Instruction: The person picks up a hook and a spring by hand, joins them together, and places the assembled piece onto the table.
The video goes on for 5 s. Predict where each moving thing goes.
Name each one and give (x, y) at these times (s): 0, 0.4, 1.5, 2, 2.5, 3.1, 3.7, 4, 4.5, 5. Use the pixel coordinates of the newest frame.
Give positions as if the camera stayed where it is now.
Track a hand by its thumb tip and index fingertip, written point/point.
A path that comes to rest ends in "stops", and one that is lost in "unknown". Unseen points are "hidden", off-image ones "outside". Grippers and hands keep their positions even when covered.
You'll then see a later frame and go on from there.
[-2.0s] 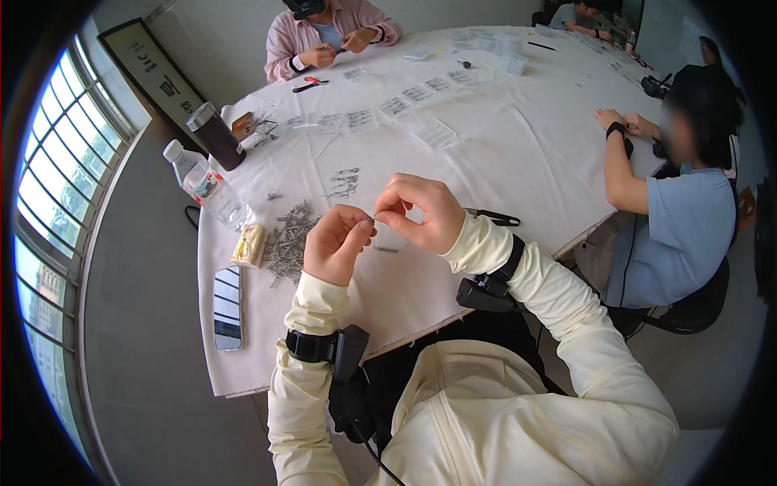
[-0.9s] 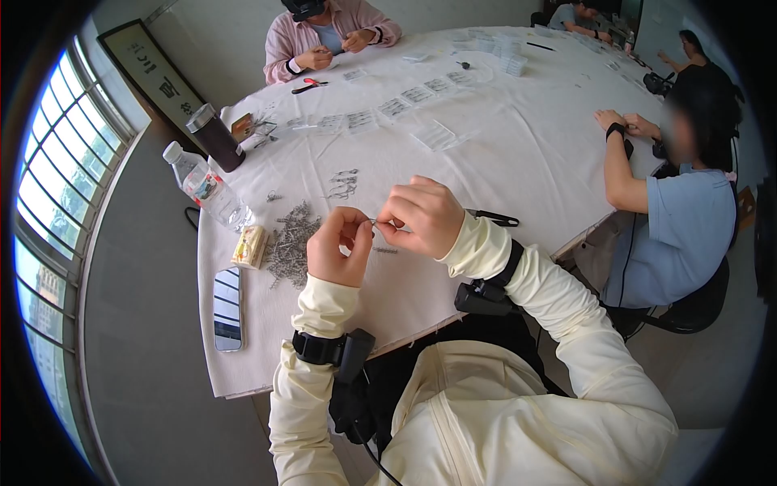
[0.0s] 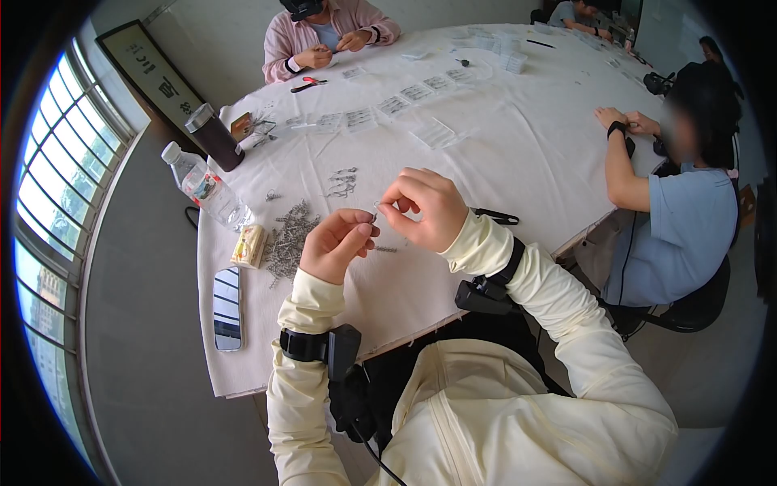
small bunch of metal fishing hooks: (371, 220) (372, 220) (370, 222) (354, 213) (355, 213) (358, 216) (297, 208) (297, 207) (313, 207) (322, 210)
curved metal fishing hook: (376, 210) (376, 210) (381, 200) (368, 214) (366, 218) (366, 218) (346, 185) (334, 181) (342, 168) (353, 189)
left hand: (364, 226)/(370, 218) (363, 224)/(369, 218) (363, 229)/(370, 220) (350, 222)/(352, 211) (355, 220)/(352, 212) (358, 224)/(352, 219) (294, 213)/(291, 209) (295, 212)/(291, 214) (312, 214)/(308, 213) (320, 215)/(317, 214)
right hand: (388, 210)/(395, 206) (386, 212)/(394, 209) (392, 199)/(400, 197) (386, 216)/(392, 215) (383, 225)/(390, 215) (375, 228)/(380, 219) (351, 185)/(352, 180) (340, 179)/(344, 178) (334, 158)/(336, 158) (349, 170)/(353, 167)

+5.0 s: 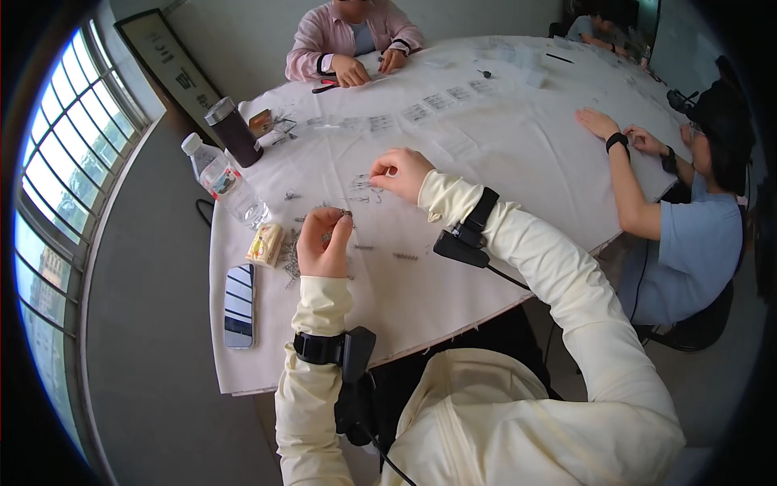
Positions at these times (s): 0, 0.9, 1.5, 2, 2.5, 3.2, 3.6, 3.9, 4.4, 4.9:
small bunch of metal fishing hooks: (346, 214) (377, 222) (379, 221) (383, 224) (385, 232) stops
left hand: (345, 219)/(341, 217) (374, 227)/(370, 221) (376, 228)/(372, 221) (380, 233)/(379, 226) (381, 235)/(381, 235) stops
right hand: (373, 175)/(377, 172) (393, 223)/(401, 205) (396, 222)/(395, 197) (395, 227)/(393, 218) (398, 232)/(393, 224) stops

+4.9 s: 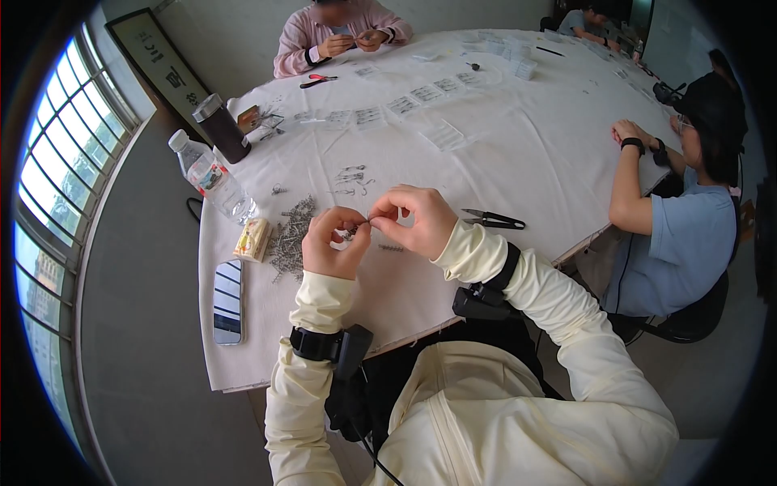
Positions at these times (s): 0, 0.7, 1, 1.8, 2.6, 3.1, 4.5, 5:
left hand: (365, 227)/(361, 223) (362, 223)/(363, 222) (364, 223)/(364, 219) (356, 219)/(359, 220) (348, 214)/(349, 213) (361, 216)/(359, 214) stops

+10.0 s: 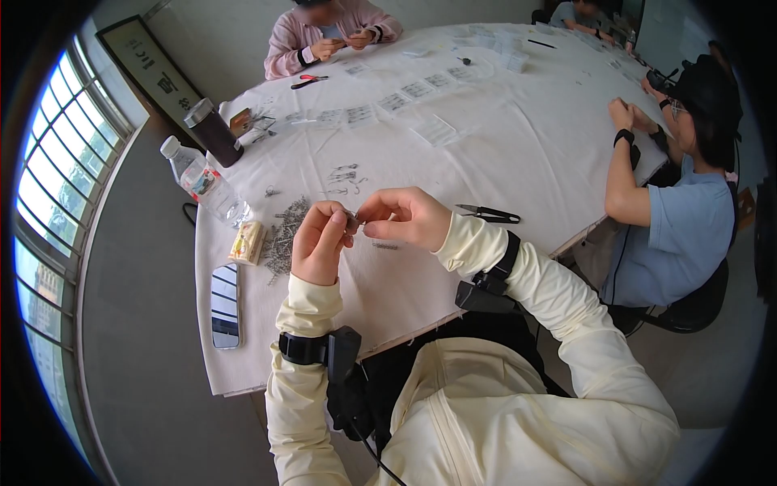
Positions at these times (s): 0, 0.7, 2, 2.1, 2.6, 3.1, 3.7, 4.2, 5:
left hand: (336, 215)/(344, 214) (336, 214)/(342, 213) (330, 213)/(336, 214) (330, 213)/(336, 213) (327, 213)/(334, 212) (332, 214)/(339, 213) (347, 215)/(348, 214) stops
right hand: (369, 230)/(358, 223) (370, 223)/(363, 225) (370, 223)/(370, 218) (370, 224)/(369, 218) (371, 223)/(371, 216) (374, 225)/(376, 220) (369, 215)/(372, 214) (372, 210)/(380, 209) (377, 224)/(380, 222)

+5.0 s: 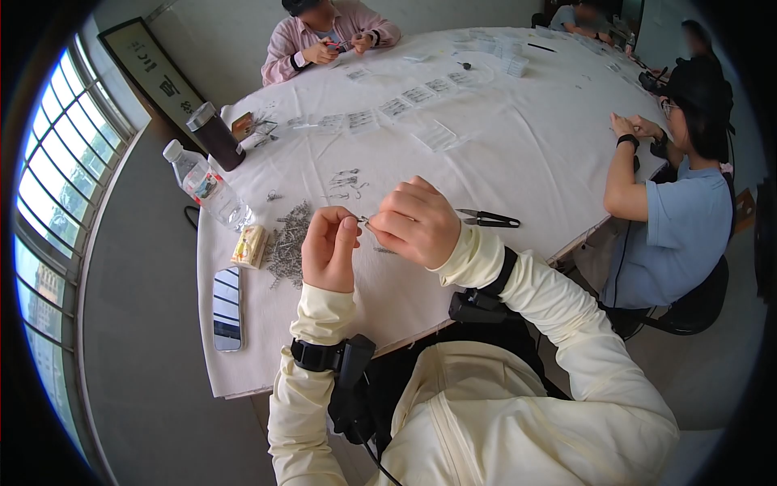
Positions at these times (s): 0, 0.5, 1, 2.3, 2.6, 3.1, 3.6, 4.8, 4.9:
small bunch of metal fishing hooks: (362, 220) (364, 221) (366, 221) (365, 225) (365, 223) (372, 225) (383, 214) stops
left hand: (352, 221)/(353, 220) (357, 224)/(355, 221) (358, 225)/(357, 220) (358, 226)/(357, 224) (358, 226)/(356, 222) (365, 236)/(361, 228) (376, 223)/(372, 211) (381, 213)/(377, 216) (384, 220)/(380, 214)
right hand: (378, 228)/(381, 227) (381, 229)/(390, 230) (375, 227)/(385, 222) (378, 230)/(383, 224) (379, 227)/(382, 223) (389, 227)/(386, 218) (404, 221)/(397, 207) (401, 216)/(397, 201) (399, 212)/(406, 202)

